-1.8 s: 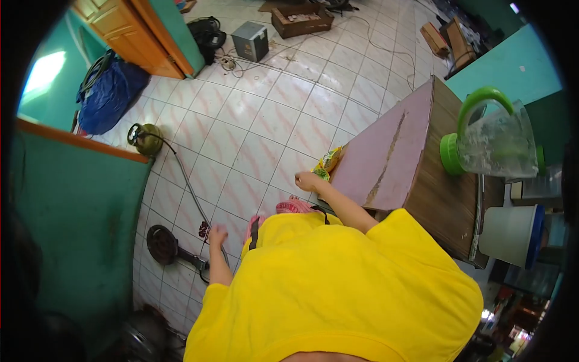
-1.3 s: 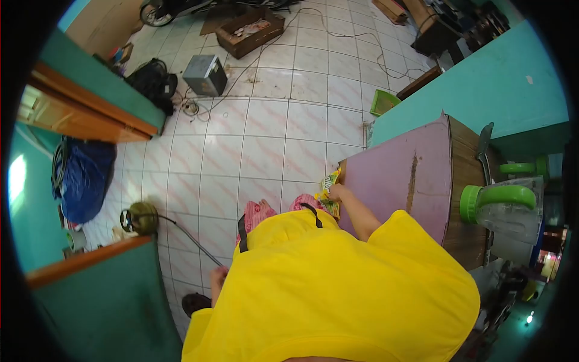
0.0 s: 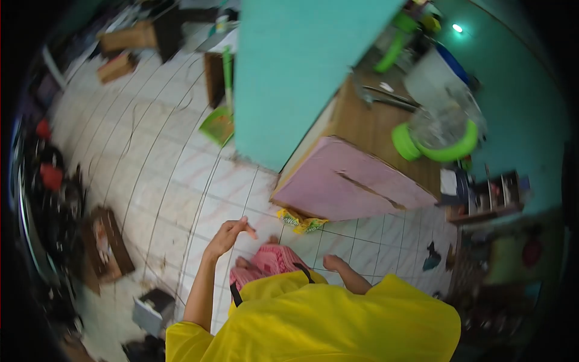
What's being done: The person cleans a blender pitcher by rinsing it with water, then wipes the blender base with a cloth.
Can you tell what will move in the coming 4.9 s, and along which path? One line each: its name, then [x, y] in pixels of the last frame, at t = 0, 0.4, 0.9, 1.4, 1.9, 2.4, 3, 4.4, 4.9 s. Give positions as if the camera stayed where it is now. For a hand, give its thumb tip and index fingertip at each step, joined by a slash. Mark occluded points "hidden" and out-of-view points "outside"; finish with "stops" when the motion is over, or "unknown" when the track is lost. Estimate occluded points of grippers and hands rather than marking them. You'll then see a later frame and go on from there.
clear blender pitcher with green handle and base: [439, 134] [439, 134] [478, 149] [478, 229] [478, 254] [480, 266] [484, 270] [488, 272] [494, 274]
left hand: [249, 224]/[256, 232] [458, 173]/[463, 147] [498, 197]/[483, 189] [485, 225]/[480, 227] [477, 256]/[479, 253] [482, 229]/[483, 231] [445, 209]/[443, 207] [473, 227]/[472, 225] [496, 250]/[494, 249]
right hand: [323, 262]/[325, 263] [351, 298]/[351, 299] [393, 301]/[392, 302] [443, 262]/[440, 262] [484, 256]/[481, 254] [483, 272]/[480, 269] [487, 275]/[484, 273] [489, 274]/[487, 274] [496, 277]/[494, 278]

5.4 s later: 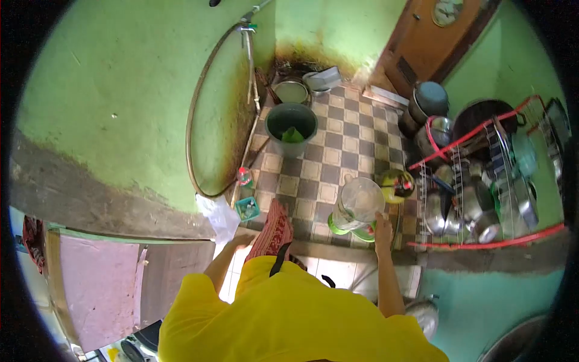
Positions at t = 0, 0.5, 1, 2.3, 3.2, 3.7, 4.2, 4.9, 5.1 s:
clear blender pitcher with green handle and base: [356, 208] [322, 114] [296, 76] [287, 51] [283, 68] [279, 65] [270, 61] [280, 66] [292, 65]
left hand: [255, 235]/[252, 232] [256, 30]/[256, 20] [256, 26]/[253, 27] [274, 67]/[279, 70] [261, 74]/[257, 76] [282, 71]/[280, 71] [271, 56]/[270, 54] [259, 18]/[254, 16] [258, 21]/[254, 19]
right hand: [378, 211]/[371, 224] [338, 116]/[335, 128] [307, 75]/[312, 84] [282, 55]/[290, 57] [282, 58]/[288, 61] [282, 56]/[291, 60] [277, 55]/[284, 60] [283, 58]/[290, 63] [287, 56]/[295, 60]

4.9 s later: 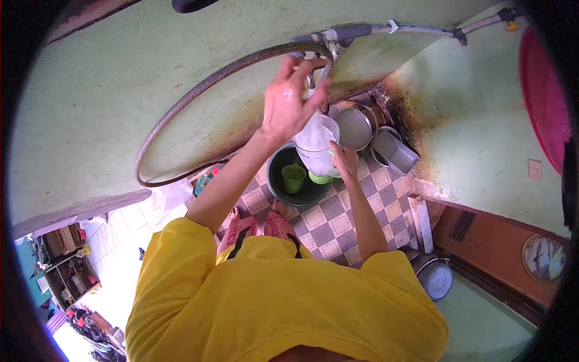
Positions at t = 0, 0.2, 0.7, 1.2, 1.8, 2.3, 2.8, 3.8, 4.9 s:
clear blender pitcher with green handle and base: [318, 148] [338, 155] [423, 151] [432, 132] [418, 152] [342, 171] hidden hidden [67, 272]
green faucet handle: hidden hidden hidden hidden [291, 66] [202, 175] hidden hidden hidden
left hand: [322, 85]/[319, 69] [329, 76]/[327, 66] [327, 64]/[320, 56] [322, 81]/[325, 70] [315, 91]/[320, 67] [209, 262]/[207, 251] [186, 298]/[185, 293] [155, 313]/[160, 313] [107, 297]/[108, 295]
right hand: [333, 144]/[337, 154] [347, 140]/[353, 151] [396, 128]/[403, 125] [398, 128]/[399, 128] [379, 148]/[385, 141] [320, 202]/[320, 190] [208, 251]/[207, 239] [111, 260]/[111, 251] [65, 271]/[70, 271]

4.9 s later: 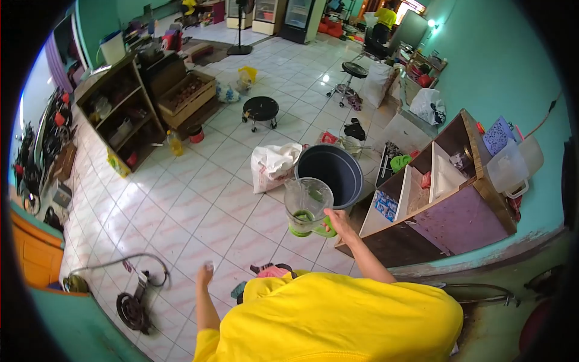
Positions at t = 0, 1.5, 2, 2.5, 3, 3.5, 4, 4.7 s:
clear blender pitcher with green handle and base: [308, 207] [206, 80] [227, 63] [265, 51] [290, 43] [334, 44] [367, 47] [392, 54]
left hand: [211, 267]/[209, 264] [202, 95]/[201, 96] [218, 68]/[215, 68] [256, 53]/[253, 53] [283, 44]/[280, 45] [327, 44]/[325, 44] [360, 46]/[359, 46] [386, 53]/[386, 52]
right hand: [327, 210]/[325, 221] [218, 77]/[211, 83] [257, 114]/[261, 117] [274, 122]/[275, 126] [299, 84]/[300, 87] [322, 67]/[322, 69] [351, 55]/[352, 56] [381, 57]/[383, 57]

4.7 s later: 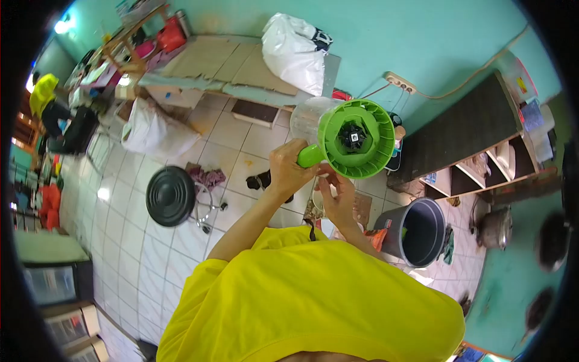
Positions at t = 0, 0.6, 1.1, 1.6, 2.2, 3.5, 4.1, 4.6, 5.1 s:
clear blender pitcher with green handle and base: [342, 136] [292, 124] [281, 145] [280, 139] [256, 66] [197, 66] [197, 61] [191, 64] [188, 60]
camouflage cloth: [337, 133] [337, 133] [334, 133] [339, 126] [313, 64] [229, 68] [237, 80] [222, 92] [211, 77]
left hand: [316, 156]/[307, 155] [279, 135]/[274, 132] [278, 145]/[271, 150] [276, 143]/[269, 141] [236, 81]/[236, 75] [185, 83]/[182, 83] [185, 81]/[179, 81] [179, 81]/[175, 78] [173, 81]/[171, 76]
right hand: [325, 181]/[325, 170] [342, 165]/[348, 160] [337, 130]/[342, 127] [354, 116]/[355, 116] [287, 35]/[303, 24] [198, 52]/[191, 49] [209, 40]/[208, 38] [201, 38]/[198, 33] [181, 48]/[173, 44]

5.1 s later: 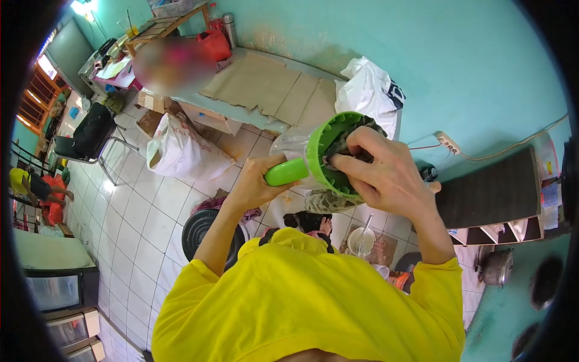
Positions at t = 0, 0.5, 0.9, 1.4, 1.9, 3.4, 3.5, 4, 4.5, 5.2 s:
clear blender pitcher with green handle and base: [321, 156] [306, 159] [318, 155] [309, 152] [307, 153] [295, 143] [297, 145] [335, 182] [381, 201] [420, 179]
camouflage cloth: [342, 181] [339, 194] [384, 162] [340, 189] [345, 162] [355, 186] [363, 187] [387, 214] [418, 163] [425, 144]
left hand: [296, 183]/[288, 170] [293, 182]/[285, 171] [290, 182]/[282, 172] [288, 183]/[279, 172] [291, 185]/[280, 176] [266, 176]/[254, 169] [265, 177]/[253, 170] [322, 197]/[312, 190] [377, 209]/[369, 202] [416, 195]/[409, 190]
right hand: [355, 173]/[343, 161] [341, 166]/[335, 160] [426, 118]/[415, 108] [363, 148]/[356, 140] [347, 185]/[337, 173] [410, 147]/[405, 145] [413, 155]/[409, 152] [389, 203]/[392, 201] [416, 170]/[416, 168] [432, 181]/[434, 172]

